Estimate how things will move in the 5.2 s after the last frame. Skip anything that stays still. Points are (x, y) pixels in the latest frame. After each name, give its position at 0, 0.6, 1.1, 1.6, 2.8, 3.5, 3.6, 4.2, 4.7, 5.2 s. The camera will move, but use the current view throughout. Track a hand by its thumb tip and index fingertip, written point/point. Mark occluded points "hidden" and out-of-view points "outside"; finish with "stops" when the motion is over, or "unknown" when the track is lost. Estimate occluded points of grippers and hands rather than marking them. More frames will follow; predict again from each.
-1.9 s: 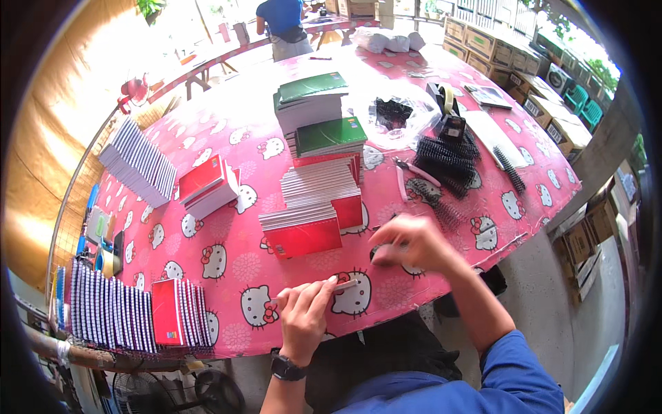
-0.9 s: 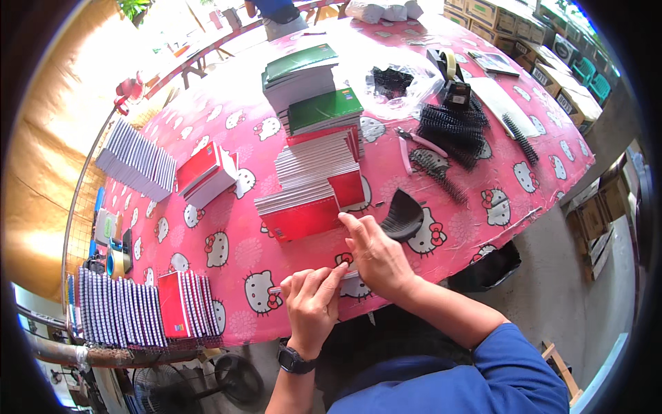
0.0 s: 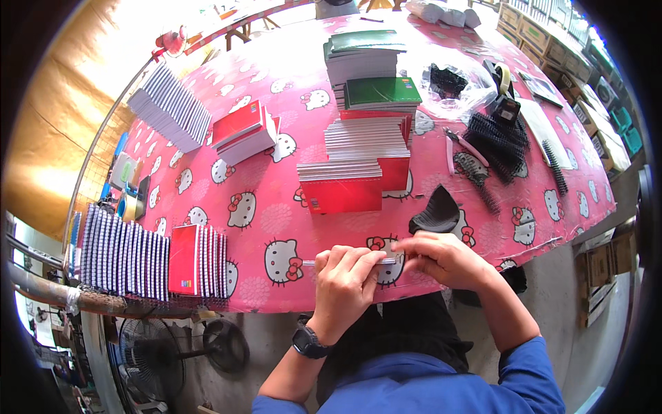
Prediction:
red notebook: (350, 263) (351, 267) (354, 268) (345, 274) (352, 274) (377, 275) (382, 275) (360, 283) (305, 278) (183, 262)
black rubber pad: (437, 213) (431, 218) (418, 254) (383, 272) (350, 270) (440, 214) stops
black spiral coil: (410, 259) (428, 280) (421, 277) hidden (381, 274) (384, 258) (391, 258) (376, 274) hidden hidden
left hand: (377, 268)/(381, 254) (402, 272)/(396, 263) (386, 272)/(372, 268) (382, 275)/(359, 242) (355, 275)/(335, 266) (368, 267)/(349, 256) (368, 267)/(350, 256) (367, 281)/(354, 275) (276, 279)/(258, 269) (196, 218)/(191, 214)
right hand: (409, 268)/(394, 247) (434, 233)/(438, 185) (414, 251)/(398, 247) (393, 270)/(383, 249) (376, 274)/(347, 260) (441, 230)/(449, 198) (429, 238)/(435, 205) (360, 288)/(361, 267) (353, 290)/(353, 237) (396, 262)/(394, 254)

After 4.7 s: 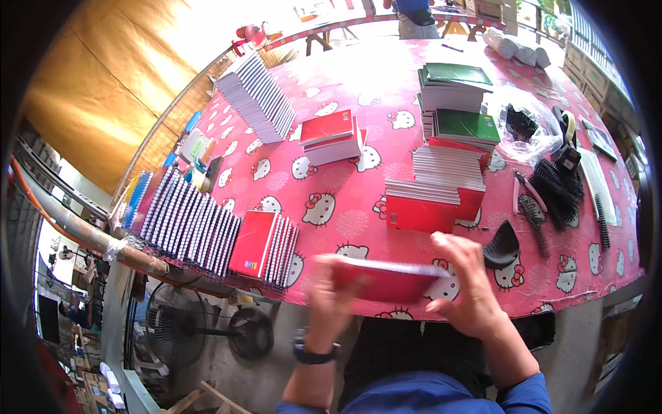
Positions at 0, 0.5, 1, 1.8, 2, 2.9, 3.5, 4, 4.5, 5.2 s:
red notebook: (385, 282) (254, 243) stops
red notebook: (421, 215) (421, 215) (417, 211) (421, 276) (417, 275) (420, 282) (416, 281) (414, 282) (410, 290) (413, 280)
black rubber pad: (501, 247) (501, 247) (501, 247) (501, 247) (501, 247) (501, 247) (501, 247) (493, 253) (461, 294) (453, 286)
black spiral coil: hidden hidden hidden (537, 236) (522, 245) (473, 291) (480, 290) (470, 310) (468, 308) (466, 306)
left hand: (354, 277)/(338, 265) (276, 204)/(270, 200) (425, 208)/(431, 196) (427, 281)/(442, 272) (428, 283)/(442, 272) (429, 287)/(433, 280) (433, 288)/(440, 279) (448, 301)/(448, 287) (423, 299)/(421, 289) (419, 286)/(397, 251)
right hand: (424, 301)/(436, 252) (458, 286)/(458, 277) (491, 255)/(492, 249) (541, 223)/(544, 216) (521, 248)/(516, 217) (472, 291)/(464, 286) (465, 295)/(465, 283) (475, 272)/(486, 246) (464, 326)/(453, 297) (469, 296)/(447, 269)

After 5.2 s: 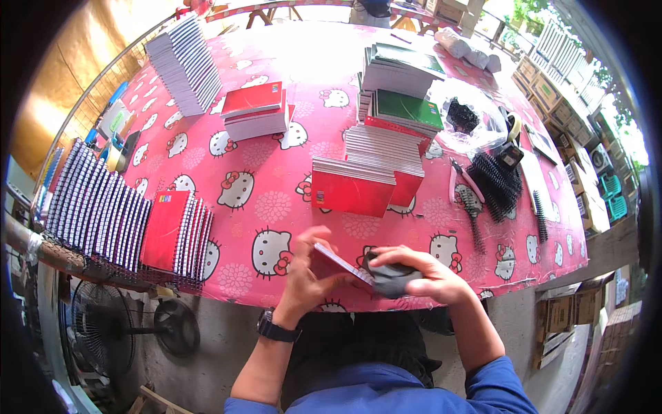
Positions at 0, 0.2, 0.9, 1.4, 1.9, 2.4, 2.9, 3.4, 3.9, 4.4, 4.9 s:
red notebook: (343, 269) (354, 286) (357, 286) (351, 290) (343, 292) (344, 296) (365, 293) (386, 303) (373, 310) (292, 288) (166, 229)
black rubber pad: (392, 276) (407, 274) (406, 253) (396, 306) (379, 286) (365, 266) (432, 238) (435, 245) (435, 245) (435, 245) (427, 243)
black spiral coil: (404, 295) (403, 295) (371, 274) (370, 282) (370, 290) (369, 298) (371, 282) (372, 290) (376, 306) hidden hidden
left hand: (351, 276)/(325, 238) (354, 287)/(333, 268) (359, 281)/(341, 265) (347, 285)/(330, 267) (347, 297)/(332, 278) (348, 297)/(333, 277) (355, 291)/(340, 272) (363, 300)/(354, 287) (359, 311)/(355, 301) (240, 275)/(225, 266) (171, 249)/(153, 236)
right hand: (413, 287)/(383, 257) (424, 291)/(386, 266) (393, 300)/(393, 242) (396, 346)/(383, 291) (400, 307)/(378, 276) (367, 299)/(361, 265) (418, 260)/(436, 229) (374, 301)/(377, 280) (363, 315)/(374, 300) (354, 313)/(360, 252) (405, 265)/(410, 247)

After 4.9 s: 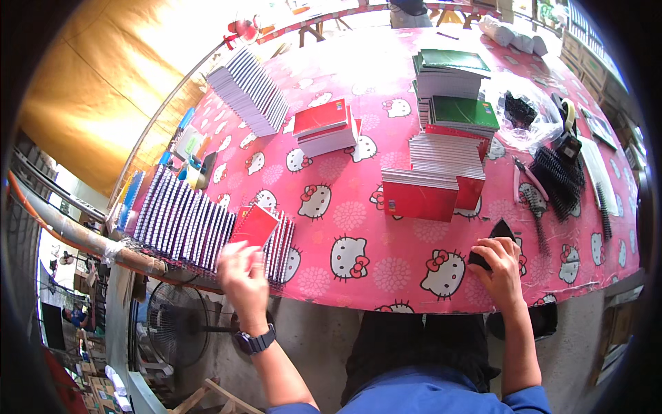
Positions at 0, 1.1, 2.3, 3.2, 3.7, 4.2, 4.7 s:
red notebook: (420, 202) (420, 209) (417, 283) (416, 279) (419, 280) stops
black rubber pad: (493, 246) (496, 247) (496, 247) (496, 247) (496, 247) (488, 278) (474, 300)
black spiral coil: hidden hidden (467, 292) (466, 288) (474, 295) (470, 307) (448, 294)
left hand: (255, 253)/(238, 242) (429, 212)/(431, 207) (429, 288)/(433, 282) (446, 288)/(448, 280) (459, 302)/(458, 288) (447, 307)/(436, 279) (435, 294)/(430, 282)
right hand: (473, 269)/(477, 251) (558, 233)/(565, 215) (465, 295)/(460, 284) (470, 291)/(462, 282) (469, 293)/(472, 261) (491, 301)/(481, 268) (470, 305)/(460, 270)

